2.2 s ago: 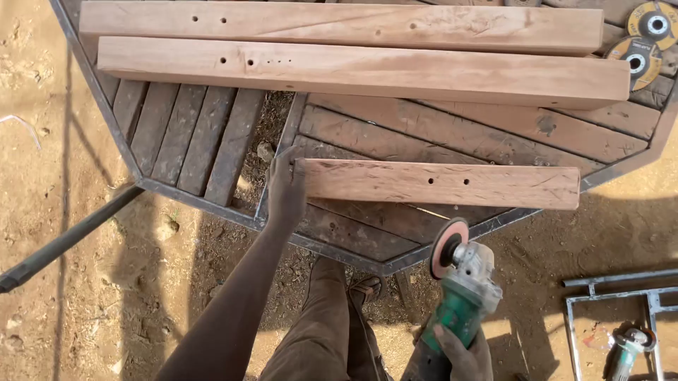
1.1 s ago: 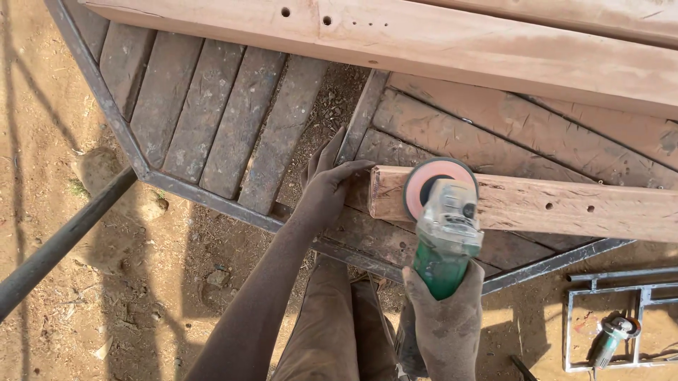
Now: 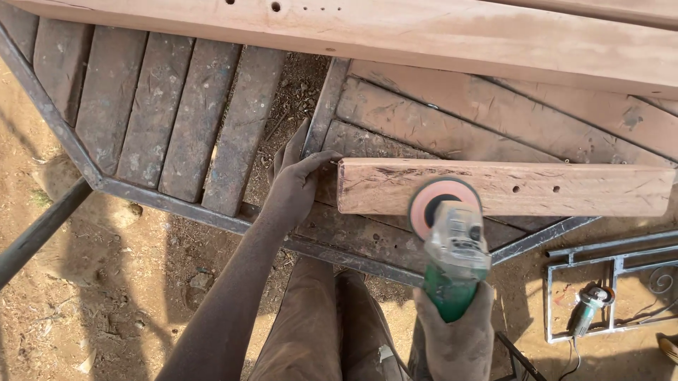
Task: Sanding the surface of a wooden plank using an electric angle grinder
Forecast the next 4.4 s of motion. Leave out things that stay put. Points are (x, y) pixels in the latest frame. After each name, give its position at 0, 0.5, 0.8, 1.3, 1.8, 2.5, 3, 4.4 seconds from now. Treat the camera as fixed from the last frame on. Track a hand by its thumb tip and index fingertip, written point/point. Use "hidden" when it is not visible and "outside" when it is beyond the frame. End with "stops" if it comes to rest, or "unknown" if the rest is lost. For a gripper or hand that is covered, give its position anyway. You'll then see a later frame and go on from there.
green angle grinder with sanding disc: (453, 278) (422, 281) (491, 289) (407, 253) (551, 256) (542, 253) (406, 253) (518, 259)
left hand: (309, 180)/(341, 158) (306, 183)/(339, 160) (306, 182)/(336, 158) (309, 180)/(335, 158) (309, 182)/(335, 160) (304, 187)/(336, 159) (309, 178)/(335, 159) (326, 177)/(321, 160)
right hand: (416, 293)/(466, 290) (390, 296)/(437, 283) (458, 300)/(503, 297) (382, 279)/(431, 249) (519, 259)/(560, 276) (504, 262)/(546, 267) (388, 286)/(428, 254) (490, 282)/(531, 268)

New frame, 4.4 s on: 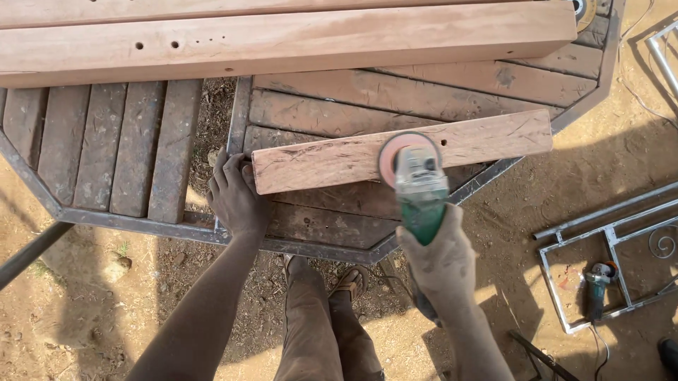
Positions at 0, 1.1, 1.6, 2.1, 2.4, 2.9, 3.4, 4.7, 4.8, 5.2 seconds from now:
green angle grinder with sanding disc: (422, 206) (396, 180) (513, 172) (469, 169) (547, 170) (551, 175) (548, 190) (496, 204) (543, 204) (529, 210)
right hand: (400, 231)/(437, 214) (393, 212)/(421, 184) (490, 183)/(528, 181) (449, 189)/(485, 176) (525, 179)/(563, 185) (531, 182)/(567, 182) (527, 197)/(564, 202) (471, 221)/(512, 211) (523, 211)/(558, 211) (501, 222)/(541, 217)

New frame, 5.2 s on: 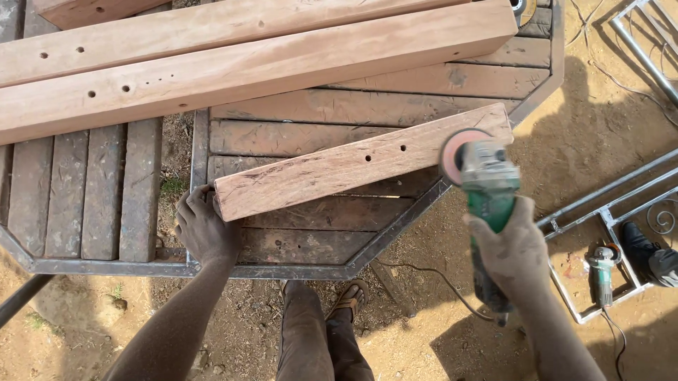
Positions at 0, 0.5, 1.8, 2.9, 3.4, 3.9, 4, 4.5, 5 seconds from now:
green angle grinder with sanding disc: (490, 204) (523, 184) (543, 179) (499, 189) (452, 182) (550, 167) (514, 173) (423, 181) (559, 171)
right hand: (465, 219)/(504, 210) (502, 193)/(541, 193) (522, 188)/(562, 189) (477, 205)/(515, 199) (439, 203)/(471, 180) (530, 174)/(570, 176) (492, 183)/(530, 178) (413, 203)/(444, 180) (537, 175)/(572, 182)

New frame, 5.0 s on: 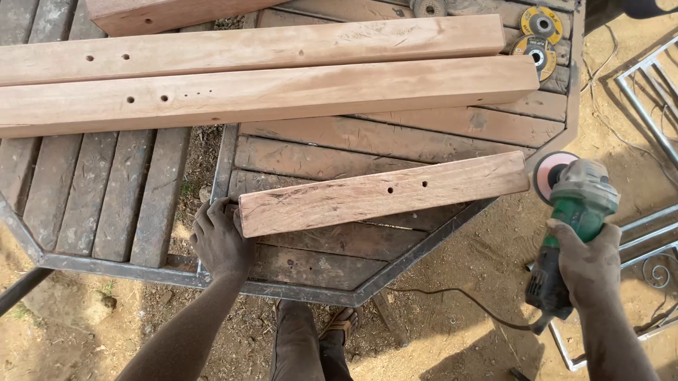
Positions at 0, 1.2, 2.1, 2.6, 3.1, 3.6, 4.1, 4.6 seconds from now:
green angle grinder with sanding disc: (573, 220) (360, 229) (298, 251) (286, 251) (444, 261) (320, 271) (445, 257) (303, 241)
right hand: (552, 222)/(585, 232) (340, 252)/(380, 232) (277, 281)/(321, 245) (270, 283)/(308, 244) (416, 277)/(465, 270) (301, 301)/(345, 262) (415, 269)/(462, 265) (287, 271)/(329, 228)

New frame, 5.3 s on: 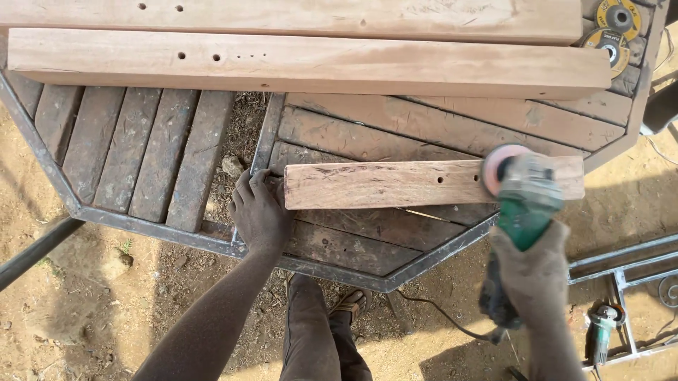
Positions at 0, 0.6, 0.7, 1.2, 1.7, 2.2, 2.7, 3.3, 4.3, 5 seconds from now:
green angle grinder with sanding disc: (523, 220) (541, 232) (536, 236) (494, 227) (635, 242) (486, 238) (630, 254) (477, 234) (499, 229) (535, 222)
short wooden plank: (434, 183) (433, 183) (433, 183) (430, 184) (430, 183) (423, 184) (426, 185) (420, 183) (421, 184) (432, 183)
right hand: (492, 231)/(538, 232) (516, 244)/(559, 241) (511, 245)/(554, 247) (475, 249)/(516, 229) (610, 241)/(644, 259) (468, 262)/(504, 236) (608, 254)/(635, 265) (463, 261)/(492, 237) (484, 253)/(516, 231) (508, 236)/(549, 233)

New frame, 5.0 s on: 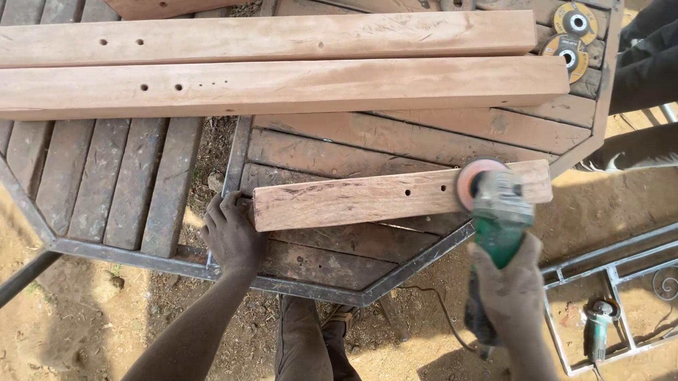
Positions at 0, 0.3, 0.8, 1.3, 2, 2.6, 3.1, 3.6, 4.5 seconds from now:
green angle grinder with sanding disc: (498, 233) (321, 226) (518, 234) (537, 231) (309, 244) (520, 257) (526, 365) (477, 373) (457, 238)
short wooden plank: (403, 196) (402, 195) (402, 195) (401, 194) (396, 198) (399, 197) (401, 199) (399, 194) (395, 179)
left hand: (248, 205)/(237, 194) (249, 207)/(236, 192) (252, 207)/(237, 195) (251, 205)/(235, 194) (252, 207)/(235, 194) (255, 208)/(237, 196) (253, 178)/(235, 167) (374, 215)/(372, 168) (287, 205)/(249, 164)
right hand: (472, 248)/(513, 243) (310, 258)/(348, 216) (495, 245)/(532, 240) (516, 230)/(550, 237) (288, 273)/(333, 244) (493, 264)/(539, 271) outside/(494, 372) outside/(458, 371) (431, 246)/(445, 256)

